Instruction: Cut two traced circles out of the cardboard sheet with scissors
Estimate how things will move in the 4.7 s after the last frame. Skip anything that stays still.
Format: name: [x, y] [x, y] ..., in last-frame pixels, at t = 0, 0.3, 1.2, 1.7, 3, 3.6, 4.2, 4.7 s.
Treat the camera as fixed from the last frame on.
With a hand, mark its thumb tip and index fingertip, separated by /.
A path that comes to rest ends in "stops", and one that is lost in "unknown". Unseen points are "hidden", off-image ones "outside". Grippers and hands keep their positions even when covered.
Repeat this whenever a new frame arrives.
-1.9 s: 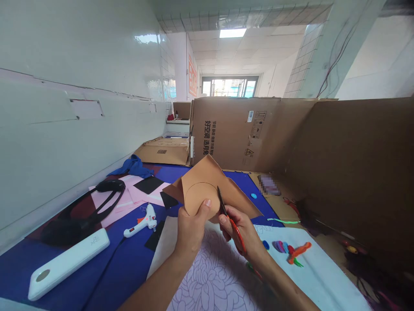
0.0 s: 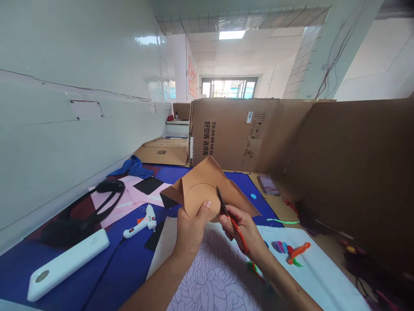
brown cardboard sheet with traced circle: [208, 187] [209, 188] [206, 195] [207, 200] [207, 200] [208, 199] stops
red-handled scissors: [230, 220] [231, 219] [232, 223] [234, 228] [233, 231] [238, 233] stops
left hand: [209, 199]/[205, 197] [210, 201]/[206, 196] [203, 189]/[198, 182] [206, 193]/[195, 188] [206, 195]/[194, 192] [208, 196]/[196, 190] [213, 198]/[201, 190] [214, 196]/[202, 188]
right hand: [216, 216]/[219, 223] [217, 217]/[221, 223] [220, 221]/[225, 231] [221, 227]/[226, 239] [222, 229]/[222, 238] [226, 231]/[228, 243] [226, 235]/[226, 243] [228, 234]/[228, 242]

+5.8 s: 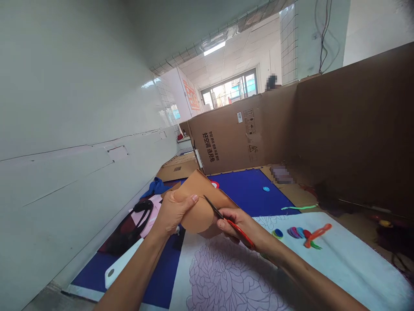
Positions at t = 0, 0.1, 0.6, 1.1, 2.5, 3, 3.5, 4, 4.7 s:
brown cardboard sheet with traced circle: [201, 198] [200, 198] [199, 199] [200, 199] [200, 200] [209, 190] [210, 193] [208, 192] [205, 191]
red-handled scissors: [228, 221] [228, 221] [228, 222] [228, 222] [228, 220] [233, 209] [231, 211] [230, 211] [227, 210]
left hand: [200, 196]/[198, 191] [200, 196]/[199, 192] [199, 196]/[199, 192] [201, 198]/[201, 193] [201, 195]/[202, 192] [213, 194]/[210, 190] [214, 195]/[211, 193] [211, 194]/[209, 193] [209, 194]/[207, 192]
right hand: [215, 221]/[224, 230] [215, 222]/[224, 230] [215, 222]/[225, 231] [214, 221]/[222, 231] [214, 222]/[225, 228] [220, 203]/[226, 217] [219, 206]/[227, 218] [218, 207]/[227, 218] [215, 206]/[224, 218]

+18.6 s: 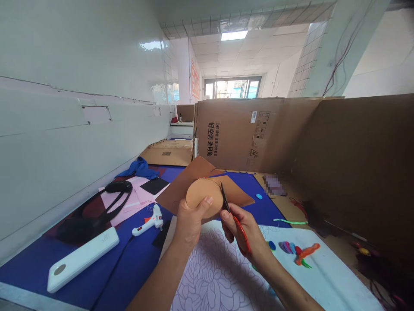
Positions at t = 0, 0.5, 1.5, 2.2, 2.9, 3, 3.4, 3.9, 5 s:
left hand: [212, 196]/[209, 192] [213, 197]/[207, 190] [219, 201]/[216, 196] [212, 196]/[212, 193] stops
right hand: [216, 214]/[223, 224] [217, 214]/[222, 223] [222, 207]/[228, 221] [217, 210]/[222, 222] [215, 213]/[222, 224] stops

